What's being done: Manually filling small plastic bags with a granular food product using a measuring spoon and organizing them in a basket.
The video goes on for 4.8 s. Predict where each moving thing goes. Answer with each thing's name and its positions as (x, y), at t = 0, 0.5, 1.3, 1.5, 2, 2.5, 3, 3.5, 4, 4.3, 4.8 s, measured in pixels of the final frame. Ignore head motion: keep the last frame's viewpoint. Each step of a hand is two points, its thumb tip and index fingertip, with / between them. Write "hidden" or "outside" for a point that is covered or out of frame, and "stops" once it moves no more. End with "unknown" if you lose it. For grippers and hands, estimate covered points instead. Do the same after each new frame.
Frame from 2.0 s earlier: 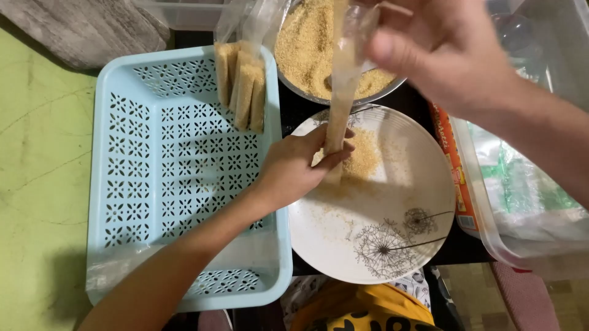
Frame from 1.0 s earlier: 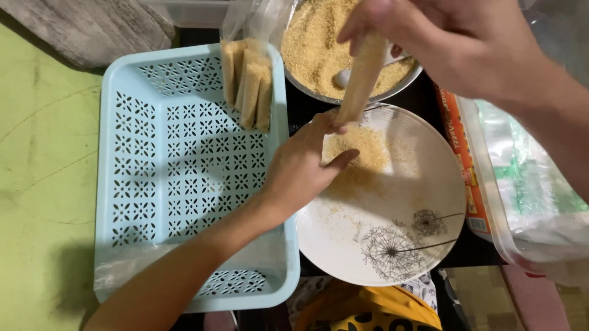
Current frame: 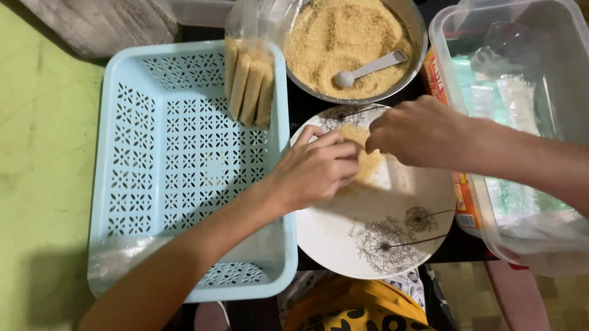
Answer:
narrow clear plastic bag: hidden hidden (266, 176) (321, 112) (364, 174) (337, 160) (351, 166) (358, 159) (353, 168) (345, 166) (342, 169)
left hand: (354, 175)/(349, 179) (302, 153)/(343, 110) (257, 128)/(299, 146) (311, 152)/(314, 145) (344, 163)/(347, 167) (325, 147)/(315, 149) (348, 140)/(347, 136) (344, 130)/(338, 111) (346, 131)/(342, 119) (351, 141)/(342, 110) (358, 146)/(353, 114)
right hand: (382, 152)/(382, 150) (321, 179)/(319, 178) (295, 145)/(293, 148) (354, 73)/(367, 85) (367, 165)/(347, 121) (362, 166)/(363, 175) (339, 169)/(337, 158) (346, 143)/(342, 143) (346, 143)/(348, 118) (352, 126)/(355, 116) (353, 125)/(355, 114)

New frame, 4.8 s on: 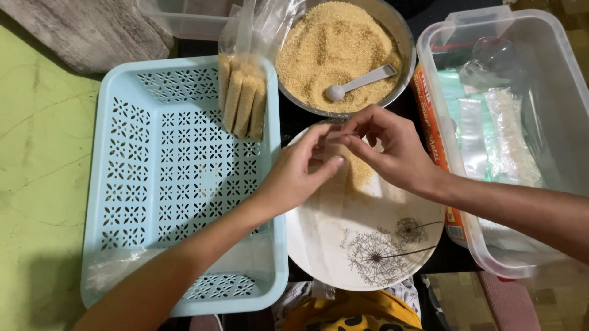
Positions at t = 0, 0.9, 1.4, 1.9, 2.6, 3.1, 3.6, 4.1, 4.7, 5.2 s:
narrow clear plastic bag: (331, 184) (337, 191) (338, 188) (339, 197) (340, 196) (335, 199) (334, 198) (334, 196) (334, 200) (338, 192)
gray measuring spoon: (359, 83) (359, 83) (359, 83) (359, 83) (359, 83) (359, 86) (356, 87) (354, 49) (354, 66) (350, 72)
left hand: (346, 162)/(342, 130) (335, 164)/(336, 129) (332, 159)/(333, 125) (336, 164)/(336, 132) (343, 166)/(339, 143) (350, 185)/(345, 165) (349, 187)/(343, 170) (349, 188)/(343, 171) (349, 188)/(344, 174) (348, 181)/(345, 168)
right hand: (342, 141)/(344, 131) (335, 159)/(337, 151) (336, 150)/(333, 139) (351, 137)/(344, 133) (343, 149)/(338, 140) (371, 93)/(362, 80) (369, 79)/(363, 67) (389, 41)/(348, 39) (374, 47)/(358, 60) (376, 57)/(350, 65)

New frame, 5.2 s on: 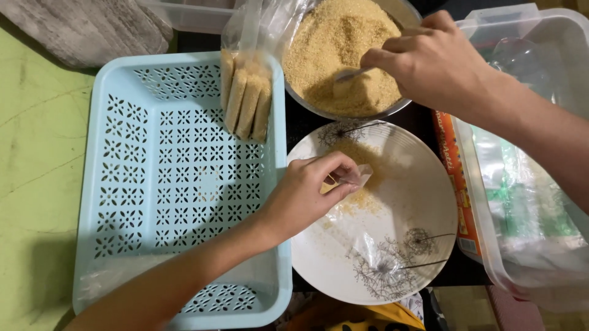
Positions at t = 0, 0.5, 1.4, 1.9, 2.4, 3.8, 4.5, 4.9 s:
narrow clear plastic bag: (350, 202) (346, 200) (351, 203) (347, 204) (353, 220) (354, 199) stops
gray measuring spoon: (363, 72) (382, 79) (389, 137) (377, 148) (357, 170) (404, 134) (388, 146) (378, 150)
left hand: (360, 191)/(357, 178) (357, 187)/(357, 174) (356, 182)/(353, 164) (353, 181)/(348, 165) (359, 185)/(356, 165) (344, 177)/(348, 171) (355, 182)/(355, 167) (355, 183)/(359, 164)
right hand: (393, 57)/(364, 65) (387, 75)/(382, 71) (391, 145)/(388, 130) (393, 142)/(387, 140) (362, 177)/(356, 159) (408, 142)/(397, 128) (398, 146)/(392, 139) (396, 152)/(389, 146)

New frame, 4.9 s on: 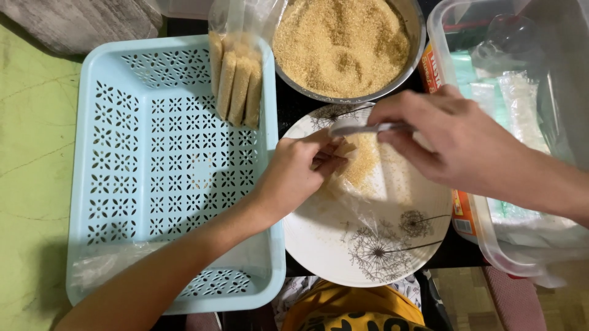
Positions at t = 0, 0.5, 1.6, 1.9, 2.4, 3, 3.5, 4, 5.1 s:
narrow clear plastic bag: (348, 182) (344, 178) (337, 172) (345, 176) (346, 177) (346, 176) (345, 172) (345, 155) (341, 160)
gray measuring spoon: (368, 129) (386, 100) (378, 80) (386, 109) (384, 112) (374, 114) (354, 125) (354, 69) (385, 118)
left hand: (346, 165)/(350, 146) (350, 168)/(346, 154) (350, 165)/(347, 152) (351, 167)/(347, 151) (353, 169)/(350, 151) (353, 168)/(350, 151) (347, 169)/(348, 164) (350, 170)/(342, 160) (352, 167)/(346, 154)
right hand: (386, 131)/(379, 125) (368, 116)/(358, 81) (377, 84)/(375, 76) (389, 117)/(376, 102) (390, 117)/(378, 107) (387, 124)/(380, 105) (367, 131)/(356, 120) (352, 67)/(348, 60) (397, 122)/(394, 107)

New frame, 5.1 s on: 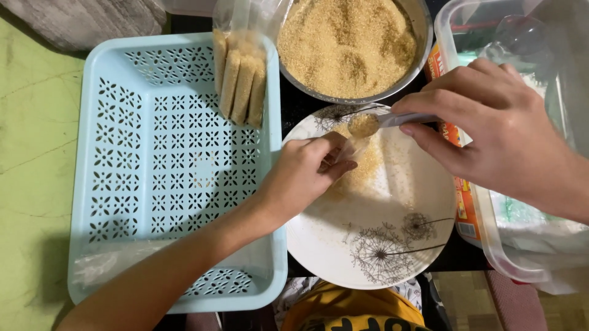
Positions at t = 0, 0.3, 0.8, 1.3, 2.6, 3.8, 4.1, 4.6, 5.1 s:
narrow clear plastic bag: (344, 161) (345, 158) (351, 153) (353, 152) (352, 154) (351, 152) (350, 153) (355, 155) (356, 152)
gray measuring spoon: (391, 120) (389, 125) (374, 65) (389, 84) (380, 57) (395, 118) (392, 122) (358, 49) (383, 80)
left hand: (356, 169)/(349, 155) (355, 165)/(345, 158) (355, 169)/(350, 159) (357, 166)/(352, 153) (355, 164)/(351, 151) (353, 163)/(351, 148) (350, 165)/(352, 147) (356, 168)/(351, 153) (356, 166)/(351, 139)
right hand: (403, 123)/(400, 109) (403, 116)/(396, 114) (374, 61)/(378, 51) (396, 87)/(392, 78) (381, 57)/(386, 44) (406, 108)/(406, 103) (395, 106)/(404, 117) (357, 40)/(371, 36) (389, 79)/(388, 77)

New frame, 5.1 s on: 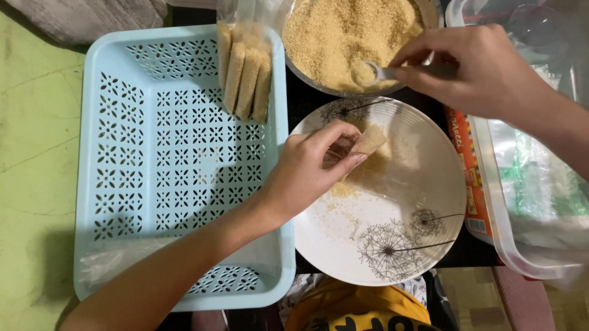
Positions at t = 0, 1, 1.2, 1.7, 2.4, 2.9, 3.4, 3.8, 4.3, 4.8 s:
gray measuring spoon: (392, 73) (408, 120) (405, 122) (384, 46) (416, 106) (406, 113) (398, 73) (372, 61) (415, 101) (416, 127)
left hand: (365, 161)/(360, 133) (363, 161)/(366, 139) (363, 161)/(365, 142) (362, 162)/(360, 139) (356, 156)/(357, 141) (364, 156)/(357, 141) (359, 159)/(359, 138) (364, 162)/(360, 149) (364, 164)/(356, 144) (367, 161)/(367, 139)
right hand: (399, 71)/(397, 69) (420, 112)/(422, 113) (417, 107)/(421, 120) (382, 40)/(384, 34) (421, 113)/(413, 98) (413, 103)/(412, 101) (403, 70)/(401, 64) (365, 62)/(363, 59) (420, 106)/(406, 90) (416, 123)/(415, 117)

